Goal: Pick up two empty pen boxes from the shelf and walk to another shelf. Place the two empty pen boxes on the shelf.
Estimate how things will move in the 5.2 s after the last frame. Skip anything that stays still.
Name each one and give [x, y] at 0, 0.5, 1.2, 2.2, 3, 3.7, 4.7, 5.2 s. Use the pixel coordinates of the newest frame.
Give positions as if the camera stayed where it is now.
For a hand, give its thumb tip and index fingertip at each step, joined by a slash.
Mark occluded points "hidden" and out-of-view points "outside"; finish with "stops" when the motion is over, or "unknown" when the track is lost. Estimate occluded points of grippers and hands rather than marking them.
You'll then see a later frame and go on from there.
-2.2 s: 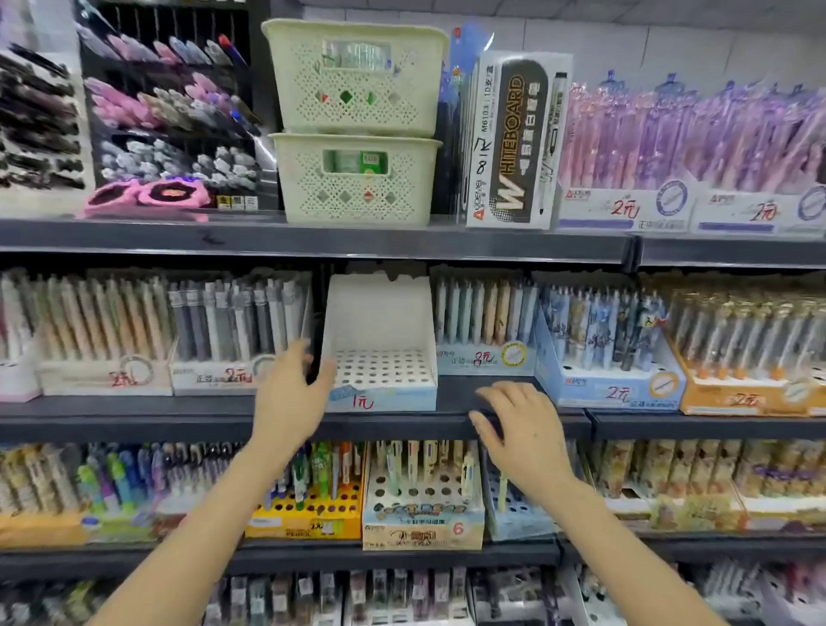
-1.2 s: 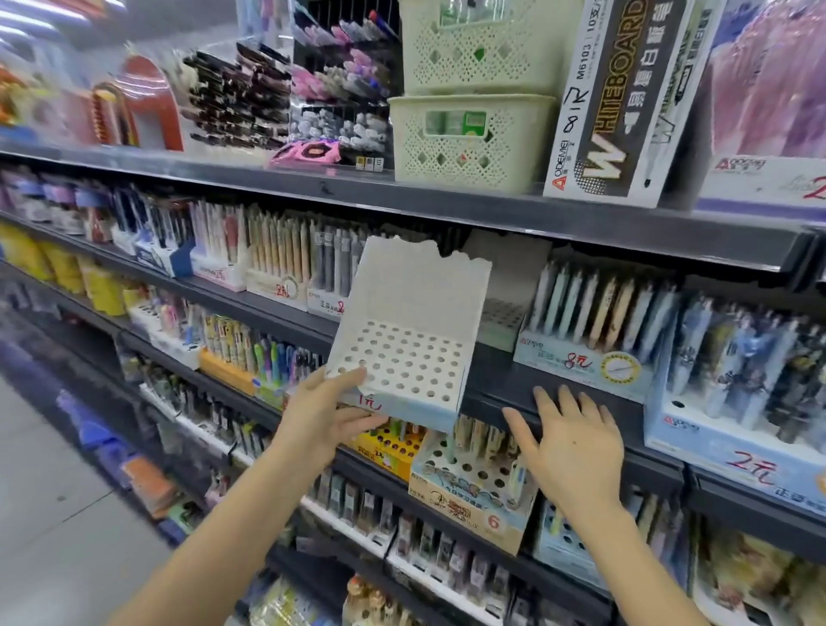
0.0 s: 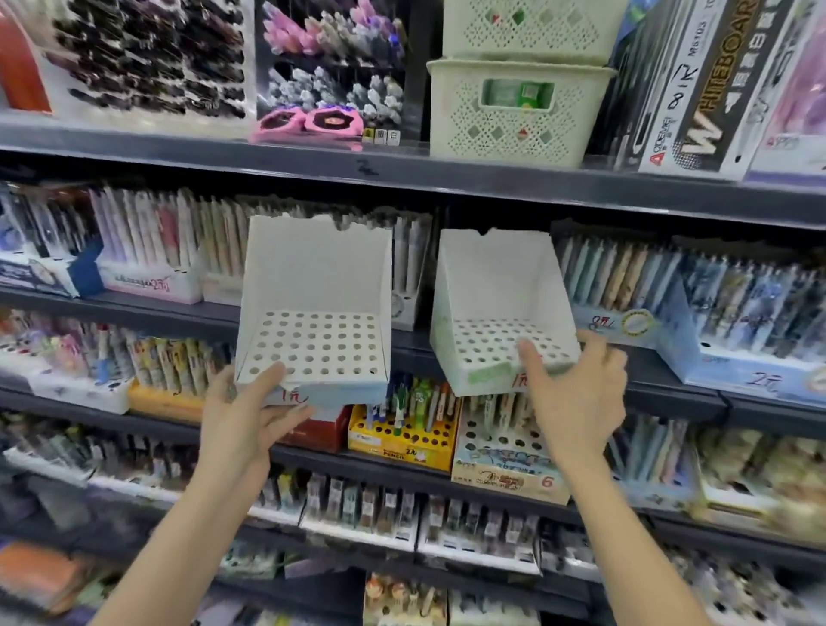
white pen box with blue front: [316, 318] [364, 341] outside outside outside outside outside outside
white pen box with green front: [501, 314] [532, 348] outside hidden outside outside outside outside
left hand: [283, 365]/[258, 352] [320, 397]/[303, 370] outside/[754, 594] outside outside outside outside outside
right hand: [526, 336]/[579, 335] [549, 405]/[593, 389] outside unknown

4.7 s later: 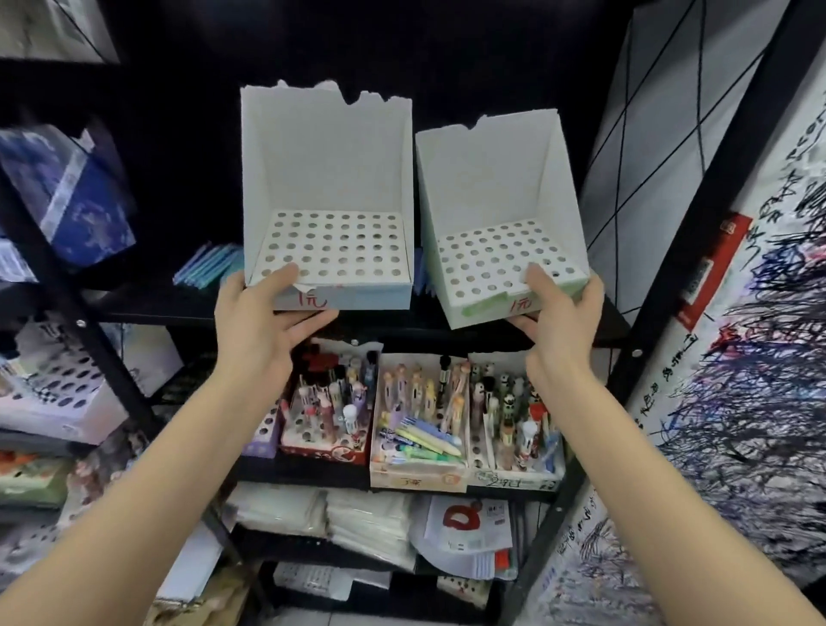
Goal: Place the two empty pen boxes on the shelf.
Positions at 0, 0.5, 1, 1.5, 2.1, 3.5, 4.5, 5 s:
white pen box with blue front: [329, 207] [331, 151] [336, 164] [342, 177] stops
white pen box with green front: [501, 223] [458, 167] [454, 174] [450, 181] stops
pile of blue, green and purple pens: [303, 271] [303, 271] [303, 271] [303, 271] [303, 271] [363, 263] [348, 262] [349, 260]
left hand: [297, 272]/[278, 259] [307, 187]/[296, 185] [319, 185]/[312, 189] [341, 216]/[307, 211] [336, 219]/[304, 196] [332, 248]/[287, 233] [335, 252]/[286, 237] [331, 246]/[291, 228]
right hand: [528, 269]/[562, 259] [474, 197]/[506, 196] [468, 189]/[494, 197] [443, 208]/[488, 218] [460, 222]/[501, 219] [423, 251]/[486, 251] [362, 259]/[421, 250] [384, 250]/[422, 240]

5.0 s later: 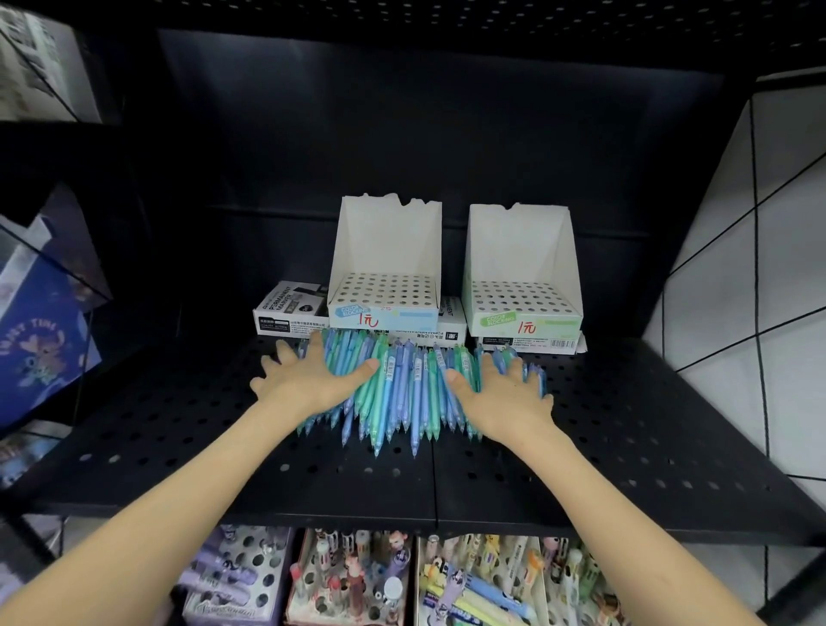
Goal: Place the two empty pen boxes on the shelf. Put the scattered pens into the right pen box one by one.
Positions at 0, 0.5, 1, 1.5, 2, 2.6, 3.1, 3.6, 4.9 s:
white pen box with green front: [523, 275] [523, 275] [524, 273] [533, 277] [646, 360] stops
left hand: [378, 360]/[316, 327] [363, 352]/[315, 324] [415, 361]/[389, 322] [442, 383]/[427, 333] [440, 388]/[423, 338] [386, 359]/[375, 337] [397, 374]/[365, 352] [388, 372]/[357, 363] [446, 330]/[465, 330]
right hand: [449, 368]/[488, 347] [494, 374]/[513, 351] [563, 329]/[579, 314] [601, 293]/[589, 304] [743, 396]/[739, 392] [505, 393]/[505, 384] [395, 368]/[432, 369] [425, 369]/[438, 356] [517, 354]/[514, 350]

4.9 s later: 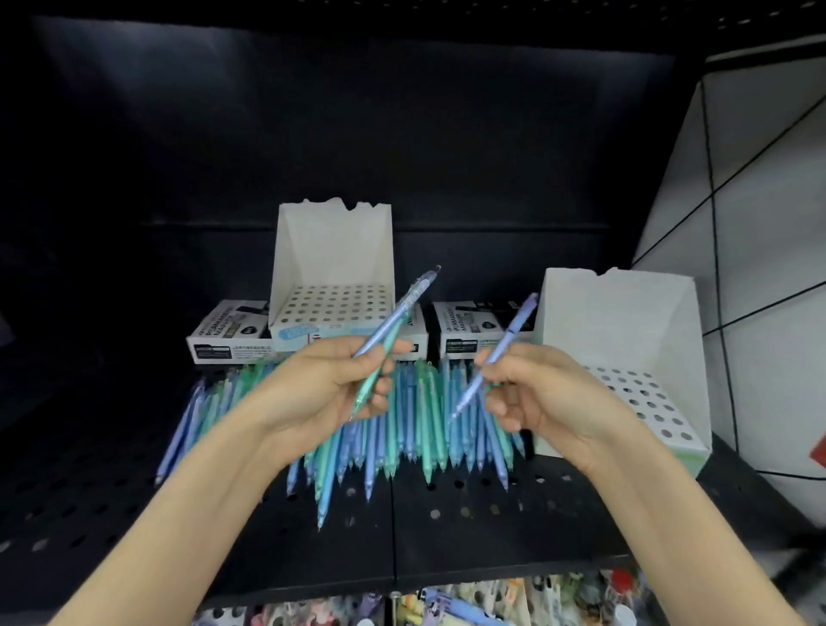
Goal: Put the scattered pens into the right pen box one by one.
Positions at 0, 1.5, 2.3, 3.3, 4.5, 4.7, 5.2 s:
purple pen: [496, 354] [547, 320] stops
green pen: [379, 361] [504, 337] [515, 338] [557, 322] stops
purple pen: [391, 321] [502, 318] [509, 317] [498, 310] [582, 316] [573, 321] [577, 320]
left hand: [393, 356]/[415, 351] [496, 352]/[514, 345] [509, 352]/[527, 340] [475, 335]/[503, 332] [545, 386]/[532, 321] [546, 387]/[532, 326] [379, 373]/[370, 349]
right hand: [474, 374]/[470, 370] [541, 327]/[553, 343] [527, 288]/[522, 315] [562, 311]/[571, 339] [591, 285]/[588, 284] [577, 300]/[579, 315] [490, 400]/[497, 393]

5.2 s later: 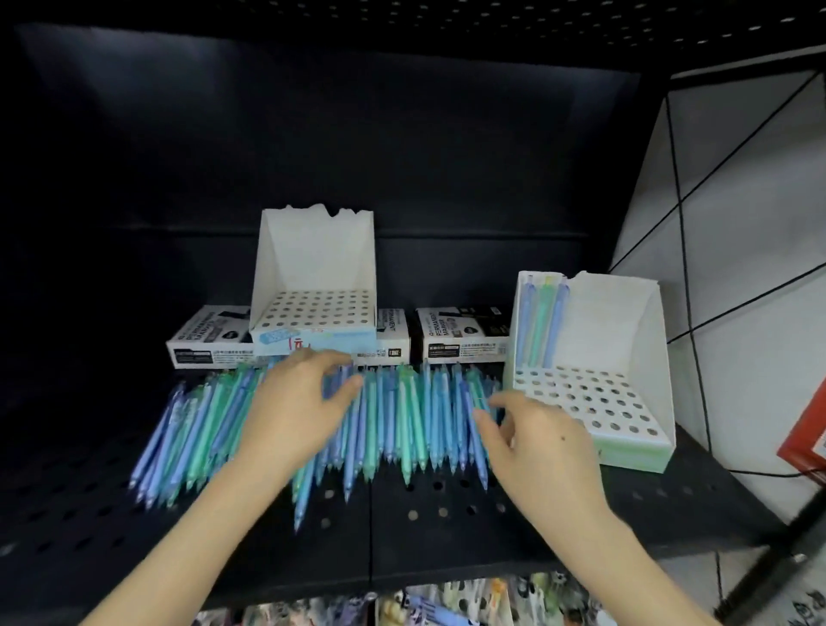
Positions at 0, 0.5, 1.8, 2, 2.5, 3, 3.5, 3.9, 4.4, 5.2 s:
green pen: hidden hidden [456, 384] [473, 360] [537, 316] [620, 306] [569, 322] stops
purple pen: hidden hidden [460, 402] [479, 385] [501, 347] [491, 348] [493, 352] [519, 349] [609, 319] [588, 325]
green pen: hidden hidden [312, 371] [399, 389] [462, 345] [455, 348] [456, 349] [482, 339] [486, 328] [585, 317]
left hand: [362, 374]/[355, 351] [340, 403]/[299, 360] [312, 344]/[317, 339] [437, 345]/[429, 366] [504, 334]/[504, 342] [499, 336]/[494, 339] [497, 339]/[497, 341] [527, 350]/[519, 345] [503, 323]/[514, 326] [542, 349]/[546, 324]
right hand: [471, 400]/[479, 394] [455, 426]/[485, 401] [463, 409]/[464, 385] [481, 397]/[481, 376] [545, 369]/[542, 359] [598, 337]/[597, 328] [568, 350]/[561, 355] [544, 310]/[536, 313] [622, 281]/[620, 286] [624, 285]/[625, 284]

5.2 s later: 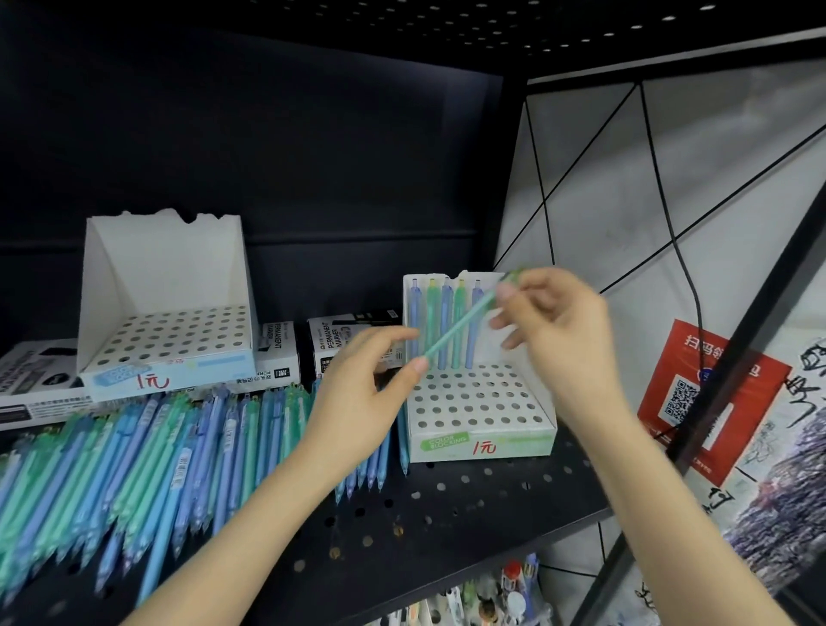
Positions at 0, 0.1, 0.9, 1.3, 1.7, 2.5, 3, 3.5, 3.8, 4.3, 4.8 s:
green pen: [465, 320] [516, 303] [487, 324] stops
blue pen: hidden hidden hidden hidden hidden [320, 405] [320, 405] [321, 371] [343, 355] [371, 354] [377, 407]
blue pen: hidden hidden hidden hidden hidden hidden hidden [340, 409] [372, 410] [385, 430] [518, 313]
light blue and purple pen pair: hidden hidden hidden hidden hidden hidden [112, 456] [133, 402] [271, 357] [324, 336] [335, 320]
left hand: [426, 358]/[429, 330] [417, 368]/[407, 317] [388, 375]/[384, 330] [176, 436]/[151, 402] [197, 444]/[135, 396] [174, 434]/[137, 447] [141, 436]/[115, 455] [154, 394]/[167, 399] [294, 352]/[304, 369] [370, 344]/[368, 355] [367, 326]/[368, 335]
right hand: [496, 286]/[496, 285] [541, 264]/[544, 268] [470, 304]/[475, 293] [286, 433]/[335, 373] [300, 427]/[336, 383] [324, 414]/[339, 437] [323, 414]/[340, 439] [328, 383]/[313, 406] [354, 378]/[321, 386] [373, 393]/[349, 399] [514, 328]/[489, 319]

